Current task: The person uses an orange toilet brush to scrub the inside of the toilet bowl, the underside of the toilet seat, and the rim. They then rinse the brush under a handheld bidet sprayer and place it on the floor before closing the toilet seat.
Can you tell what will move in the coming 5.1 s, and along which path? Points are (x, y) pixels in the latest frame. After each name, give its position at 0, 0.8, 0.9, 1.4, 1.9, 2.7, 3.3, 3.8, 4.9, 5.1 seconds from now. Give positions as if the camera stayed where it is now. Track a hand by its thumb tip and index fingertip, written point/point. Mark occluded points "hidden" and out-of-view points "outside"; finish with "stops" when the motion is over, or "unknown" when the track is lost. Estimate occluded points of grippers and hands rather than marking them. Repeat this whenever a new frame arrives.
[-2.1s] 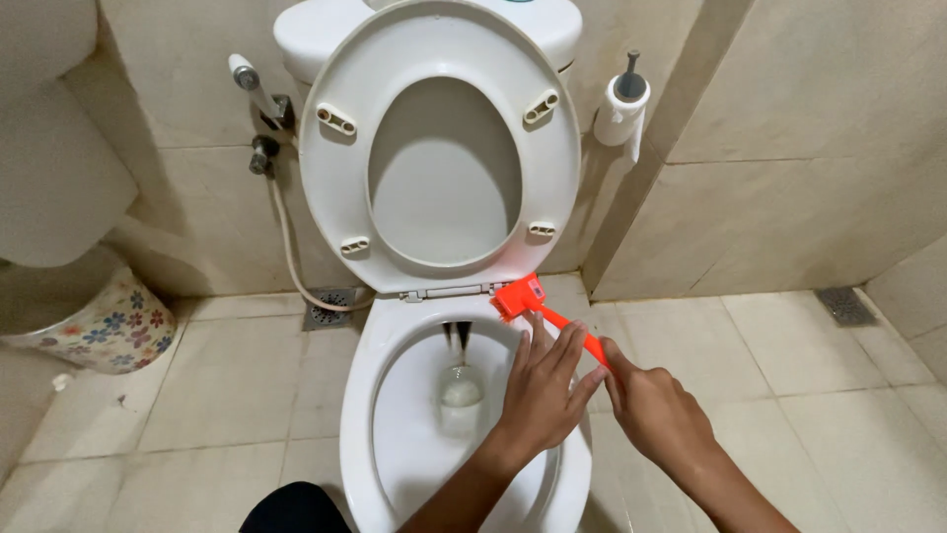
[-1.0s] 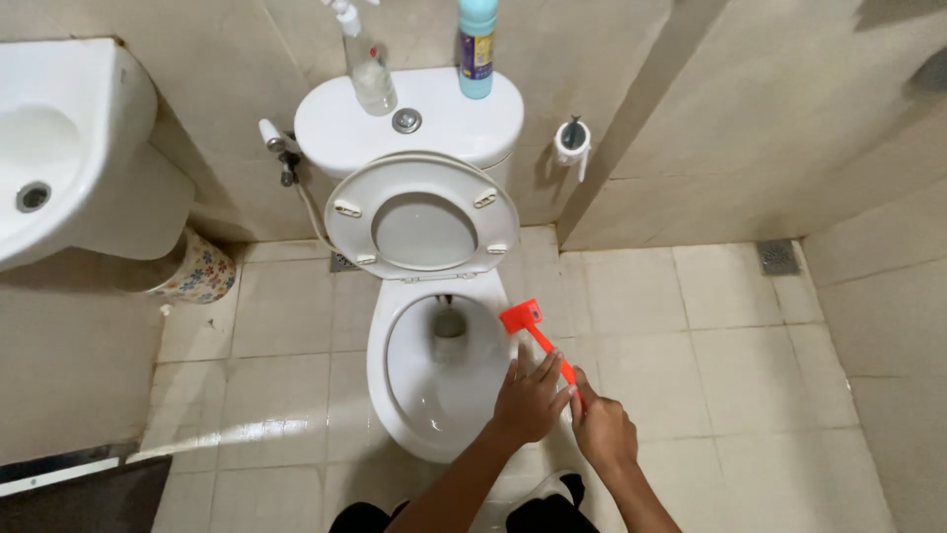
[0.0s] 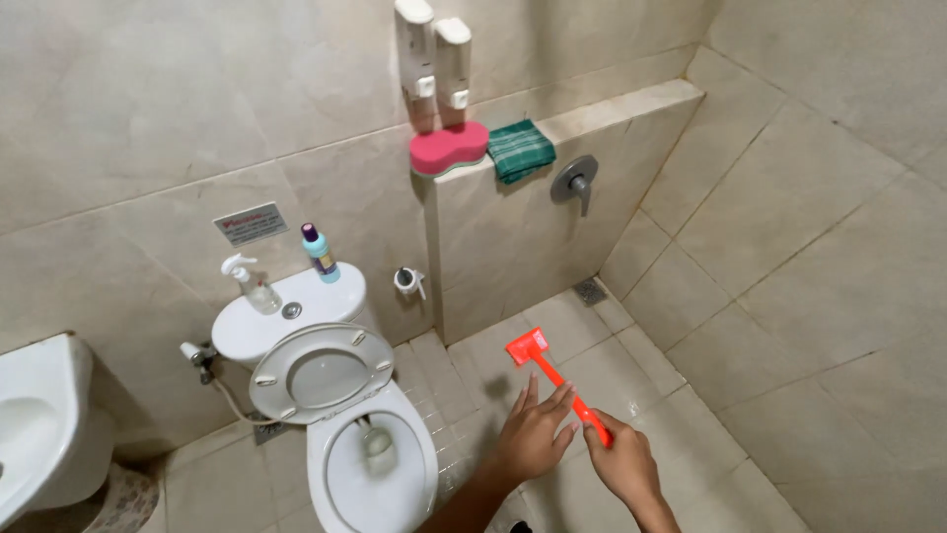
orange toilet brush: (553, 376) (645, 304) (651, 300) (687, 250) (662, 227) (630, 201) (623, 259) (656, 296) (634, 254) (601, 269)
left hand: (574, 429)/(572, 392) (655, 332)/(659, 314) (658, 323)/(661, 301) (686, 269)/(681, 252) (658, 242)/(655, 225) (645, 210)/(634, 194) (650, 266)/(628, 251) (677, 303)/(653, 291) (629, 275)/(619, 276) (597, 290)/(587, 288)
right hand: (589, 426)/(592, 411) (678, 333)/(683, 329) (680, 322)/(696, 328) (710, 257)/(729, 266) (676, 235)/(690, 240) (646, 212)/(652, 218) (654, 262)/(658, 273) (685, 294)/(685, 301) (644, 240)/(627, 233) (608, 252)/(595, 248)

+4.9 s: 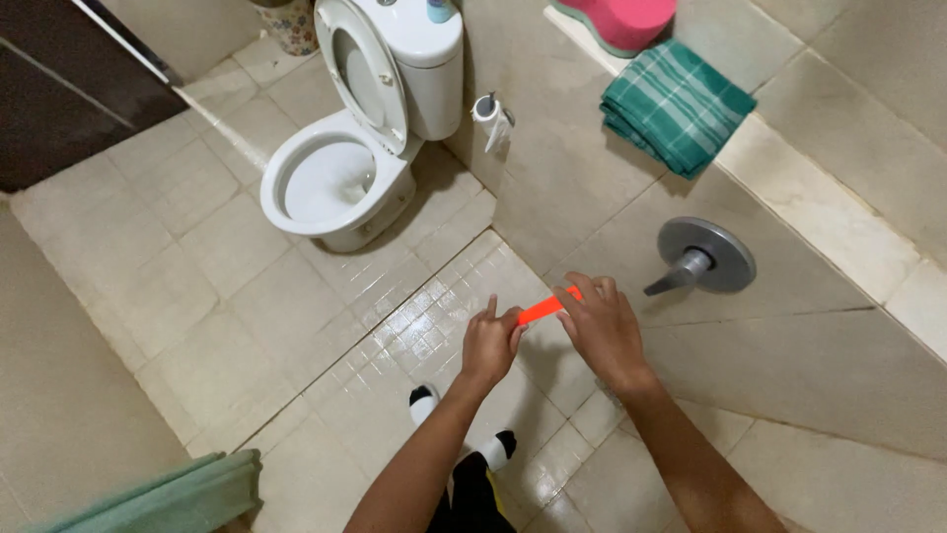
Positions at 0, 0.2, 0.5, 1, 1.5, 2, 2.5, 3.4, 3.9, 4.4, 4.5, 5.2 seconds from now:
orange toilet brush: (533, 312) (510, 290) (492, 275) (479, 271) (484, 270) (492, 260) stops
left hand: (524, 328)/(518, 315) (500, 297)/(498, 284) (479, 276)/(478, 269) (468, 273)/(466, 262) (476, 269)/(474, 263) (486, 264)/(479, 263) (489, 261)/(486, 257) (490, 260)/(483, 246) (466, 254)/(454, 234) (427, 232)/(409, 205) (419, 224)/(398, 196) (348, 235)/(311, 189)
right hand: (559, 320)/(556, 289) (535, 283)/(529, 260) (512, 252)/(506, 237) (487, 251)/(483, 238) (487, 252)/(484, 245) (495, 250)/(490, 240) (498, 249)/(494, 240) (491, 261)/(487, 242) (479, 253)/(475, 234) (462, 234)/(454, 200) (459, 229)/(450, 191) (432, 230)/(424, 161)

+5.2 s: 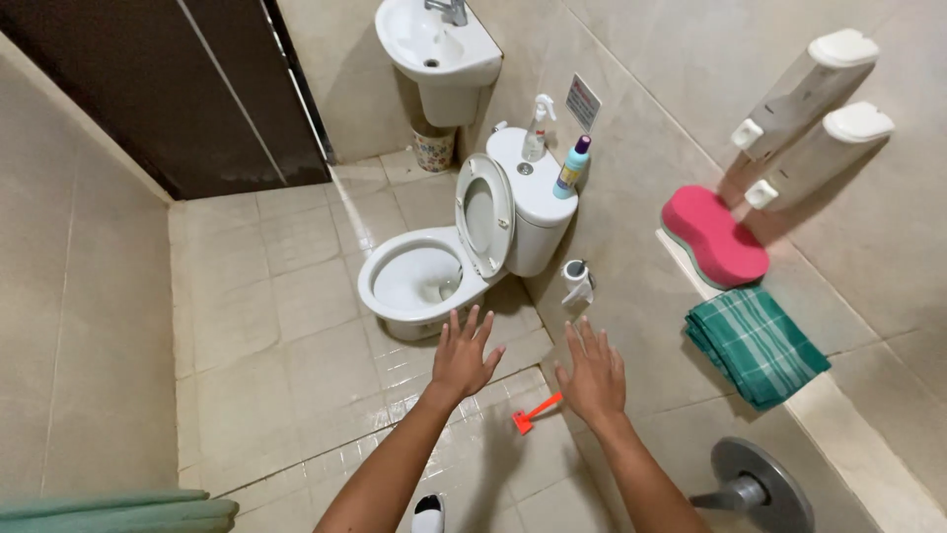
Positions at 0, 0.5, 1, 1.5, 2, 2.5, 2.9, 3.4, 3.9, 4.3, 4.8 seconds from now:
left hand: (502, 350)/(489, 312) (463, 342)/(452, 302) (391, 305)/(387, 269) (345, 284)/(345, 249) (368, 214)/(368, 186) (406, 142)/(406, 126) (420, 118)/(420, 106) (438, 104)/(438, 94) (473, 104)/(469, 98) (491, 119)/(487, 112) (497, 126)/(496, 113)
right hand: (558, 368)/(570, 324) (540, 356)/(557, 312) (480, 326)/(503, 285) (445, 313)/(472, 276) (454, 236)/(478, 205) (472, 156)/(491, 133) (478, 128)/(494, 109) (479, 103)/(489, 83) (499, 106)/(508, 92) (506, 109)/(506, 104) (500, 115)/(499, 109)

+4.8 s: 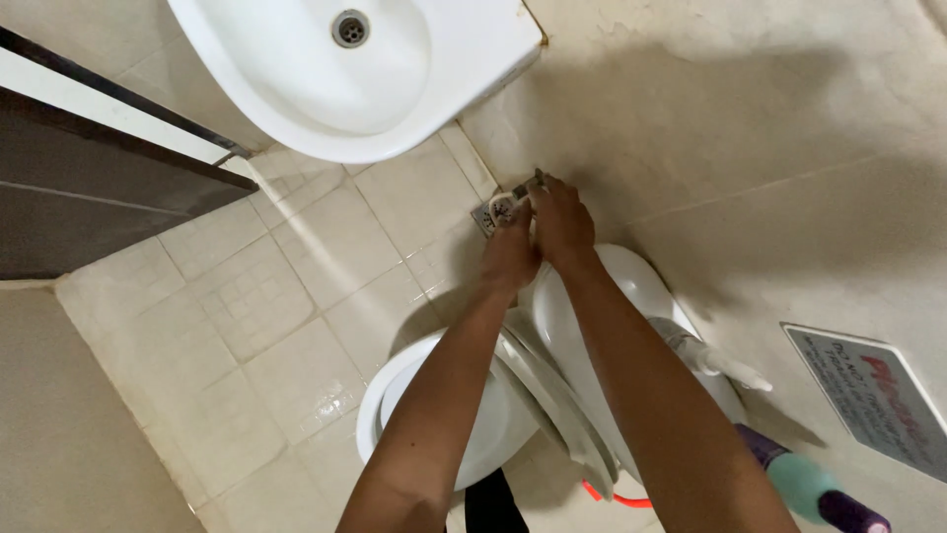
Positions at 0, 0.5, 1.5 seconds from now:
white handheld bidet sprayer: (536, 200) (534, 204) (501, 269)
left hand: (539, 241)/(528, 200) (538, 225)/(533, 199) (503, 295)/(505, 255)
right hand: (539, 208)/(534, 182) (544, 199)/(538, 192) (517, 294)/(523, 260)

